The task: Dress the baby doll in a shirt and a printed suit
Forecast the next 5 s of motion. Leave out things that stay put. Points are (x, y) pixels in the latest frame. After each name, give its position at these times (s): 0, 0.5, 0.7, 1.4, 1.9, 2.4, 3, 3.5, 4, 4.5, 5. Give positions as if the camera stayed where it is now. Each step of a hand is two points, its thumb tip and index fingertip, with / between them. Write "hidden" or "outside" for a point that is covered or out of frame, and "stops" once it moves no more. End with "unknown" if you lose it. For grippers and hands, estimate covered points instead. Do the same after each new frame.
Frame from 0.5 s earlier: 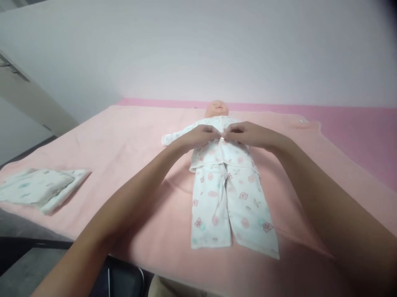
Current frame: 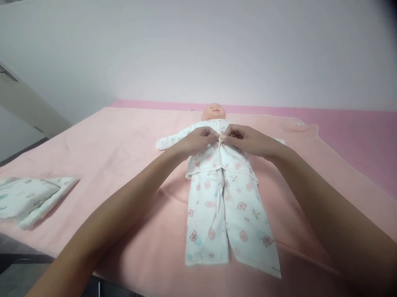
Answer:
left hand: (221, 138)/(218, 142) (222, 137)/(219, 141) (222, 134)/(217, 139) (220, 125)/(211, 131) (221, 125)/(211, 130) (221, 124)/(210, 131) (221, 125)/(210, 131) (221, 124)/(209, 130) (219, 123)/(210, 130) (216, 120)/(210, 125) (219, 117)/(212, 125)
right hand: (220, 140)/(230, 144) (223, 138)/(227, 141) (224, 133)/(227, 135) (218, 131)/(223, 135) (220, 132)/(225, 134) (219, 130)/(221, 132) (221, 131)/(224, 135) (220, 130)/(222, 130) (221, 127)/(223, 126) (217, 121)/(219, 123) (217, 122)/(219, 125)

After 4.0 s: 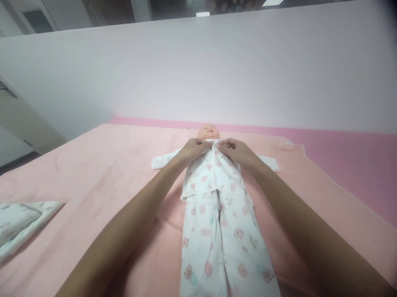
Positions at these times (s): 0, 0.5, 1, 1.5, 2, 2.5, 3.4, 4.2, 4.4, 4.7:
left hand: (214, 145)/(206, 151) (212, 141)/(206, 146) (214, 139)/(208, 146) (213, 141)/(204, 148) (214, 142)/(208, 146) (212, 141)/(206, 147) (214, 141)/(209, 145) stops
right hand: (216, 149)/(218, 147) (213, 142)/(214, 144) stops

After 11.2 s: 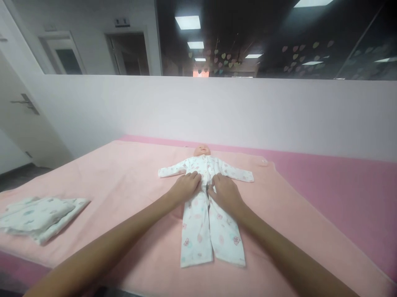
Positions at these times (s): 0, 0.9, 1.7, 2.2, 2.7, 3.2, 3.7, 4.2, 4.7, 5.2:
white printed baby pants: (210, 224) (210, 224) (210, 224) (210, 224) (208, 201) (209, 209) (210, 217) (211, 222) (212, 230) (213, 237)
left hand: (200, 183)/(198, 186) (176, 180)/(170, 180) (180, 165)/(180, 164) (192, 162)/(192, 161) (201, 163)/(194, 165) (200, 177)/(194, 174) (201, 197)/(189, 190) (201, 203)/(192, 196) (202, 211)/(192, 208) (210, 244)/(197, 219)
right hand: (213, 184)/(214, 188) (242, 187)/(248, 187) (233, 174)/(234, 168) (220, 167)/(216, 159) (215, 163)/(217, 166) (217, 181)/(220, 177) (217, 193)/(224, 187) (222, 210)/(226, 196) (222, 219)/(231, 207) (229, 247)/(229, 221)

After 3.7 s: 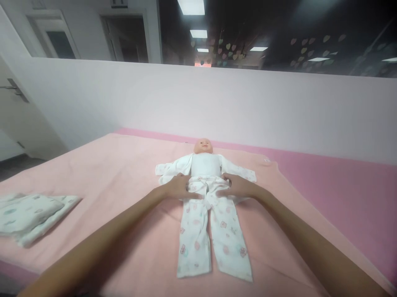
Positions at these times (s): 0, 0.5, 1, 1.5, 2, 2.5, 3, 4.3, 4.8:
white printed baby pants: (210, 221) (210, 221) (211, 226) (212, 231) (213, 235) (215, 254) outside (228, 213) (212, 225)
left hand: (201, 198)/(188, 190) (202, 205)/(191, 197) (203, 214)/(192, 211) (211, 252)/(196, 223) (201, 275)/(194, 244) (196, 265)/(196, 271) outside (286, 106)/(242, 104) unknown
right hand: (218, 194)/(225, 188) (224, 214)/(228, 198) (223, 223)/(234, 210) (231, 255)/(231, 225) (234, 269)/(241, 251) (245, 273)/(245, 288) outside unknown

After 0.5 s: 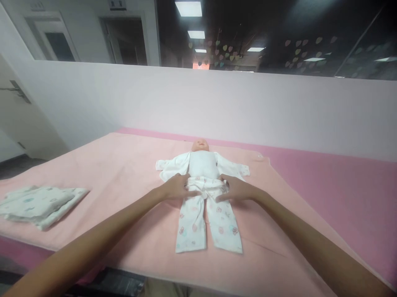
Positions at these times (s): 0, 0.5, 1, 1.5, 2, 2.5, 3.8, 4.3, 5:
white printed baby pants: (207, 211) (208, 215) (208, 219) (209, 224) (211, 239) (222, 289) (214, 190) (202, 200) (215, 208)
left hand: (198, 194)/(189, 188) (198, 201)/(189, 199) (205, 230)/(193, 209) (197, 249)/(190, 225) (192, 239)/(192, 244) outside (243, 105)/(221, 104) (256, 135)/(222, 130) unknown
right hand: (217, 200)/(221, 188) (216, 208)/(226, 197) (222, 233)/(223, 210) (225, 244)/(231, 229) (233, 246)/(233, 257) outside (280, 135)/(249, 108) (298, 185)/(273, 173) (254, 129)/(303, 158)

